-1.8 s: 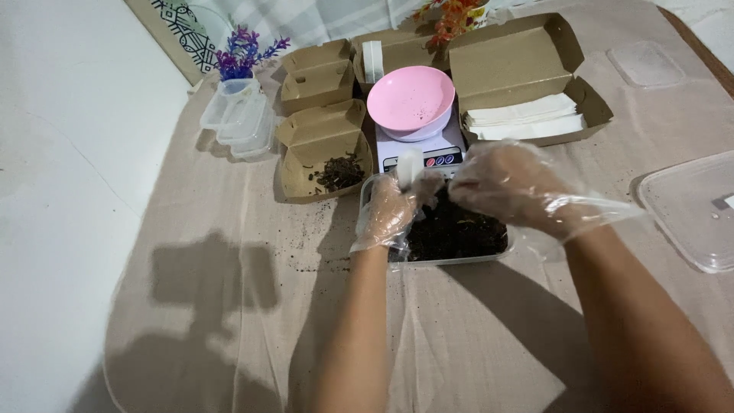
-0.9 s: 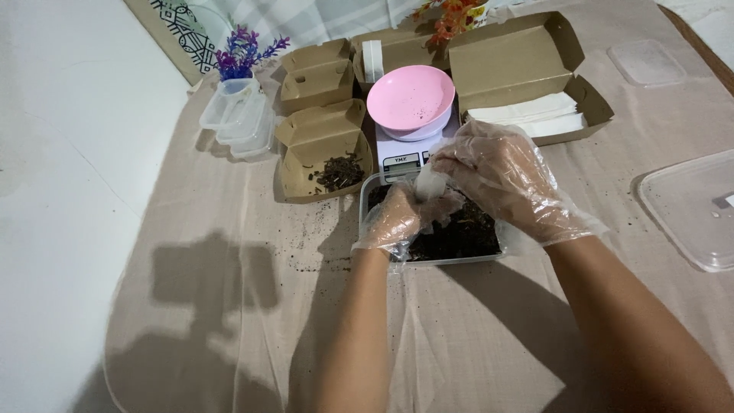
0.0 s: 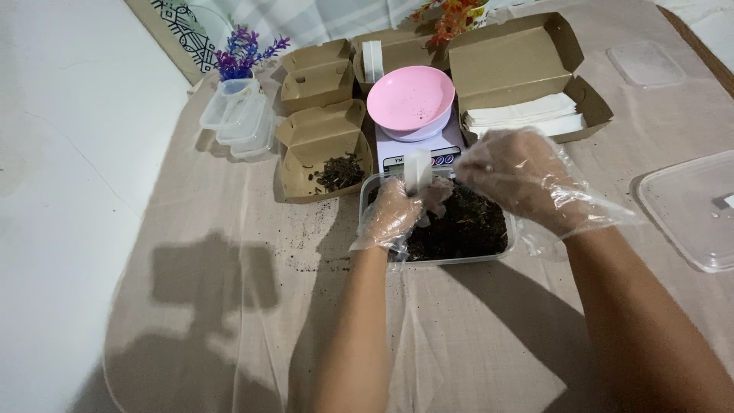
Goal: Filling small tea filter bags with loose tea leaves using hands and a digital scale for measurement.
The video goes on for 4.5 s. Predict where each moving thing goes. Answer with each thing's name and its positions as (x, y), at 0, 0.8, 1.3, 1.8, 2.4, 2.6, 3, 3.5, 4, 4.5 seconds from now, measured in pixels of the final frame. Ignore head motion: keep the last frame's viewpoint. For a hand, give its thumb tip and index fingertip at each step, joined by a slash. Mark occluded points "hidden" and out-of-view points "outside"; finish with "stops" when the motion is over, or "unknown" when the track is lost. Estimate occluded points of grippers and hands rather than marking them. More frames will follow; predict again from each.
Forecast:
small white tea filter bag: (416, 173) (439, 165) (442, 174) (471, 96) (446, 83) (444, 92) stops
left hand: (447, 195)/(442, 204) (448, 198)/(453, 183) (446, 205)/(451, 184) (449, 196)/(447, 169) (449, 195)/(445, 177) (449, 196)/(446, 178) (434, 175)/(433, 174) (430, 172)/(432, 176) stops
right hand: (461, 168)/(466, 169) (459, 156)/(461, 154) (448, 159)/(447, 152) (486, 86)/(484, 103) (464, 76)/(461, 82) (467, 72)/(465, 78) (454, 132)/(459, 137) (453, 219)/(452, 211) (450, 218)/(459, 215) (451, 215)/(451, 213)

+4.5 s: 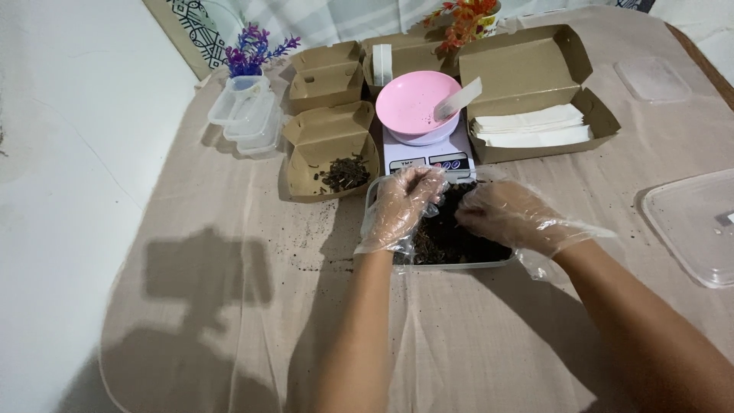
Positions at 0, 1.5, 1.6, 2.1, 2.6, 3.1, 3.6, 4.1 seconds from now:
small white tea filter bag: (458, 100) (451, 144) (444, 164) (430, 175) (435, 167) (422, 163) (413, 169) (416, 170)
left hand: (439, 177)/(439, 179) (422, 159)/(417, 151) (431, 175)/(427, 163) (437, 196)/(434, 181) (463, 194)/(449, 174) (444, 183)/(426, 170) (435, 185)/(412, 169) (436, 187)/(414, 169)
right hand: (459, 220)/(459, 218) (454, 123)/(468, 133) (448, 140)/(457, 150) (456, 147)/(457, 141) (456, 151)/(454, 144) (468, 162)/(467, 162) (448, 224)/(458, 216) (457, 213)/(457, 212)

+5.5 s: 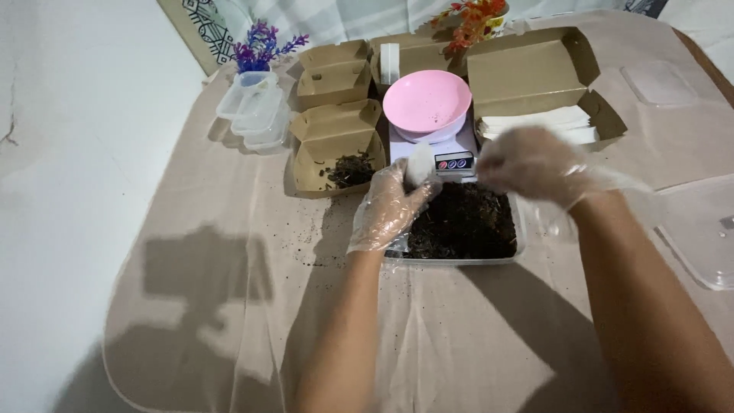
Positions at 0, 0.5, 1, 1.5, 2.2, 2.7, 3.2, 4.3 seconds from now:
left hand: (435, 179)/(418, 164) (444, 172)/(423, 173) stops
right hand: (473, 180)/(474, 179) (419, 255)/(413, 229) (461, 210)/(461, 205) (436, 228)/(433, 227) (456, 213)/(450, 210) (457, 229)/(446, 231) (449, 235)/(446, 234) (328, 126)/(341, 135)

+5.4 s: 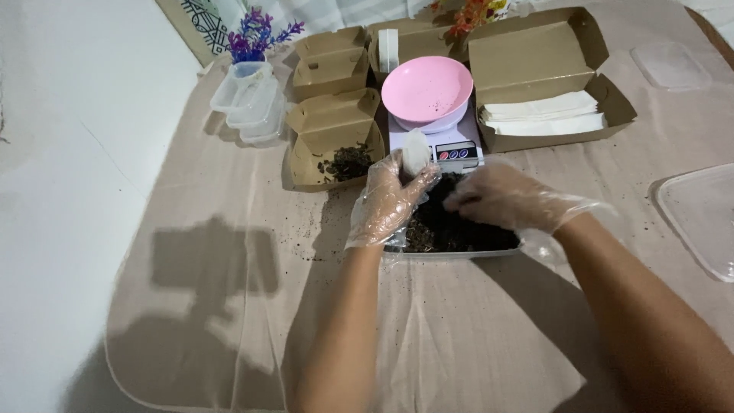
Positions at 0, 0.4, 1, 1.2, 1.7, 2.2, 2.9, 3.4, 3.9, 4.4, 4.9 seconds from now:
left hand: (442, 168)/(422, 171) (442, 168)/(422, 170) (442, 169)/(422, 169) (441, 168)/(424, 167) (444, 169)/(426, 167) (439, 171)/(422, 162) (441, 172)/(422, 164) (441, 172)/(424, 168) (435, 186)/(408, 154) (430, 144)/(419, 148) (444, 165)/(425, 163)
right hand: (456, 207)/(457, 210) (470, 200)/(462, 194) (454, 210)/(453, 209) (456, 216)/(460, 210) (469, 202)/(466, 199) (479, 180)/(475, 174) (446, 213)/(449, 208) (471, 181)/(472, 182) (346, 141)/(337, 132) (348, 103)/(341, 117) (461, 189)/(458, 183)

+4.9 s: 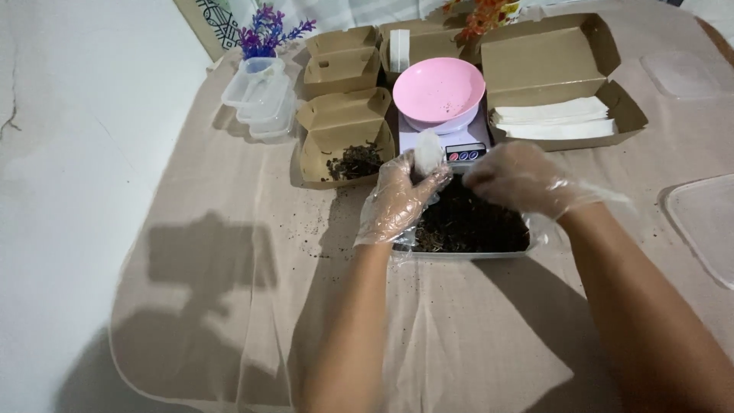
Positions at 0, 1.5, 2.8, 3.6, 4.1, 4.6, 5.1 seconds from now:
left hand: (454, 165)/(434, 163) (456, 163)/(434, 166) (454, 164)/(434, 167) (456, 170)/(437, 165) (437, 176)/(421, 182) (443, 175)/(434, 169) (452, 172)/(433, 165)
right hand: (470, 190)/(467, 184) (457, 212)/(457, 212) (433, 226)/(437, 218) (490, 178)/(500, 193) (360, 117)/(372, 127) (420, 88)/(431, 118) (503, 195)/(501, 190)

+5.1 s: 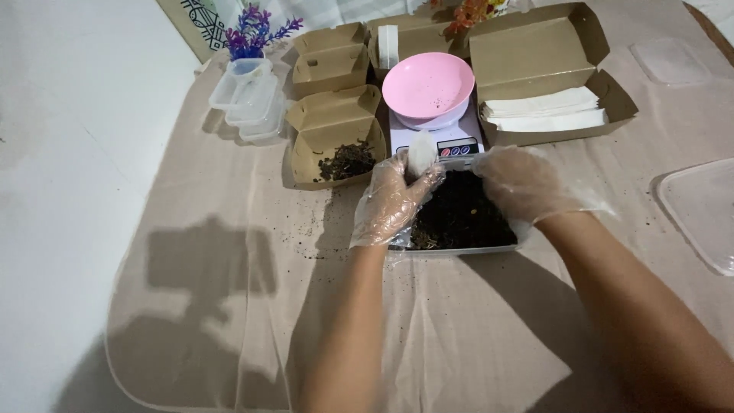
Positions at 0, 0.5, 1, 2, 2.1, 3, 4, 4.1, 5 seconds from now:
left hand: (443, 169)/(424, 162) (440, 167)/(426, 162) (444, 169)/(427, 164) (444, 169)/(425, 165) (443, 169)/(425, 164) (441, 168)/(425, 164) (420, 175)/(420, 174) (433, 171)/(425, 170) (447, 162)/(428, 165)
right hand: (496, 190)/(494, 184) (460, 198)/(462, 200) (466, 198)/(463, 198) (469, 191)/(466, 187) (469, 199)/(463, 195) (469, 186)/(471, 184) (327, 105)/(334, 113) (374, 95)/(384, 116) (466, 186)/(472, 185)

